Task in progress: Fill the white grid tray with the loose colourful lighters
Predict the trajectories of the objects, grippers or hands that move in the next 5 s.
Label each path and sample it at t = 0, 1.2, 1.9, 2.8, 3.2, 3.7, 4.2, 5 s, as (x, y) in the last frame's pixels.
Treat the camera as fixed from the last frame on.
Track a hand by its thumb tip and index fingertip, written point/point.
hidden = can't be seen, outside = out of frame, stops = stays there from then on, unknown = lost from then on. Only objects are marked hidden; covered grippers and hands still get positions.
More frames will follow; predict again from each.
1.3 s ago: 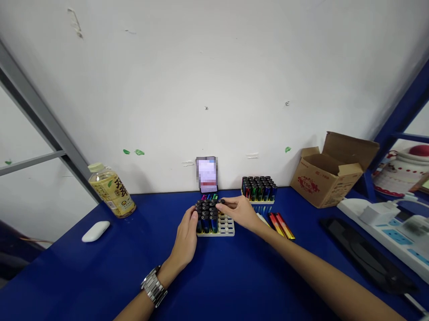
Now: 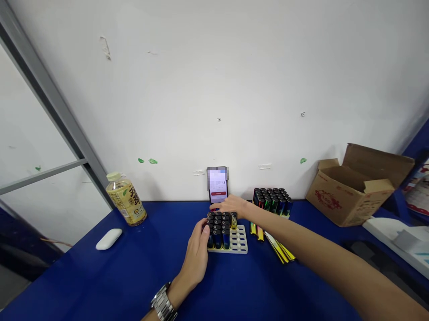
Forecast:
blue-yellow lighter: hidden (230, 244) (217, 248) (228, 240) (240, 221) (237, 222) hidden hidden
magenta-yellow lighter: hidden (238, 229) (250, 229) (257, 222) (260, 221) (262, 221) stops
green-yellow lighter: hidden (243, 238) (255, 234) (265, 229) (266, 226) (267, 226) (267, 228) (264, 237)
left hand: (206, 224)/(210, 218) (221, 245)/(236, 243) (222, 248)/(219, 263) (229, 243)/(237, 235) (247, 219)/(247, 218) (234, 217)/(235, 220) (253, 232)/(249, 231) (258, 229)/(259, 225)
right hand: (226, 213)/(211, 214) (232, 247)/(239, 245) (240, 230)/(240, 233) (252, 218)/(250, 221) (256, 214)/(254, 218) (255, 215)/(253, 219) (257, 214)/(257, 223) (264, 212)/(255, 227)

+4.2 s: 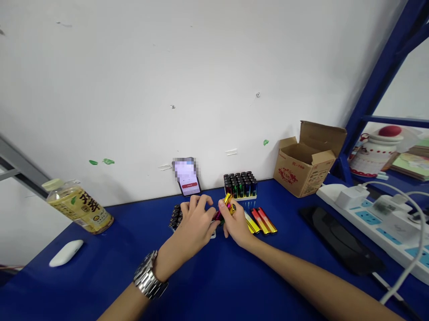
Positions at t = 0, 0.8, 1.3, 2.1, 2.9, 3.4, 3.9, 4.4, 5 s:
magenta-yellow lighter: (223, 205) (222, 206) (190, 216) (186, 228) (207, 209) (203, 215) (202, 217) hidden hidden
green-yellow lighter: (229, 212) (226, 221) (225, 220) (224, 223) (224, 220) (225, 221) (223, 219) (225, 219) (218, 213)
left hand: (216, 218)/(213, 219) (217, 215)/(220, 211) (189, 197)/(193, 199) (191, 207)/(189, 233) (215, 208)/(213, 206) (203, 209)/(201, 212) (200, 209)/(201, 213) (204, 208)/(204, 215) (214, 212)/(215, 208)
right hand: (218, 201)/(221, 209) (224, 198)/(219, 213) (223, 198)/(217, 216) (219, 203)/(215, 218) (220, 200)/(216, 215) (219, 201)/(216, 216) (224, 201)/(217, 212) (228, 195)/(220, 215) (234, 194)/(220, 207)

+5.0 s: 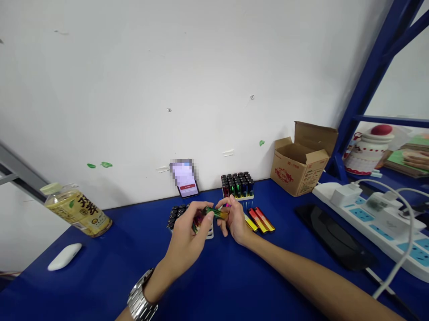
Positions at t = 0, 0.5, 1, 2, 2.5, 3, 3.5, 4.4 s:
green-yellow lighter: (216, 213) (194, 227) (194, 227) (213, 224) (205, 221) (199, 224) stops
left hand: (211, 212)/(212, 209) (198, 208)/(198, 234) (196, 212)/(197, 236) (210, 234)/(212, 224) (163, 218)/(166, 217) (166, 219)/(176, 220) (166, 219)/(176, 222) (166, 219)/(178, 218)
right hand: (231, 194)/(218, 207) (224, 198)/(214, 214) (221, 200)/(213, 216) (210, 222)/(211, 231) (194, 225)/(203, 231) (221, 205)/(225, 209) (220, 216)/(217, 214) (209, 218)/(220, 225)

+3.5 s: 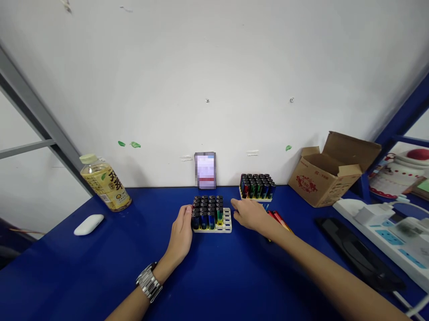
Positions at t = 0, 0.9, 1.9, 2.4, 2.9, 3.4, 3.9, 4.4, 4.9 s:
blue-yellow lighter: (235, 206) (239, 210) (224, 220) (220, 220) stops
magenta-yellow lighter: (248, 207) (248, 207) (248, 207) (248, 207) (243, 214) (239, 195) (244, 206) (240, 203) (230, 201)
right hand: (238, 212)/(234, 210) (231, 212)/(241, 221) (224, 216)/(222, 216) (216, 225)/(228, 232) (247, 217)/(248, 219) (236, 195)/(236, 202) (241, 196)/(242, 211) (242, 190)/(235, 206) (231, 197)/(227, 197)

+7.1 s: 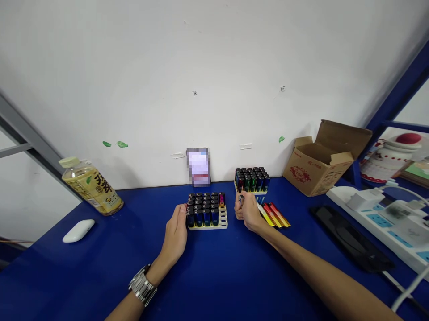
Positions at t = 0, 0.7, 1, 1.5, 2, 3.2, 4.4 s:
silver-yellow lighter: (241, 201) (242, 199) (238, 200) (226, 202) (222, 201) stops
silver-yellow lighter: (265, 215) (265, 215) (265, 215) (265, 215) hidden hidden (225, 205)
right hand: (239, 191)/(240, 206) (241, 187)/(237, 203) (234, 192)/(234, 196) (220, 201)/(222, 205) (224, 205)/(234, 204) unknown

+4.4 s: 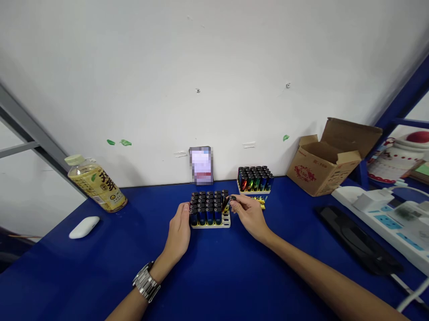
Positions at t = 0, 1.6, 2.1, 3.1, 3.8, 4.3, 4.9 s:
red-yellow lighter: hidden (245, 198) (246, 201) (235, 209) (226, 210) stops
red-yellow lighter: hidden hidden hidden hidden hidden (242, 204) (245, 190)
right hand: (231, 199)/(227, 204) (235, 197)/(242, 204) (240, 203)/(252, 210) (231, 206)/(233, 207) (221, 214)/(233, 218) (245, 206)/(241, 203) (242, 193)/(241, 198)

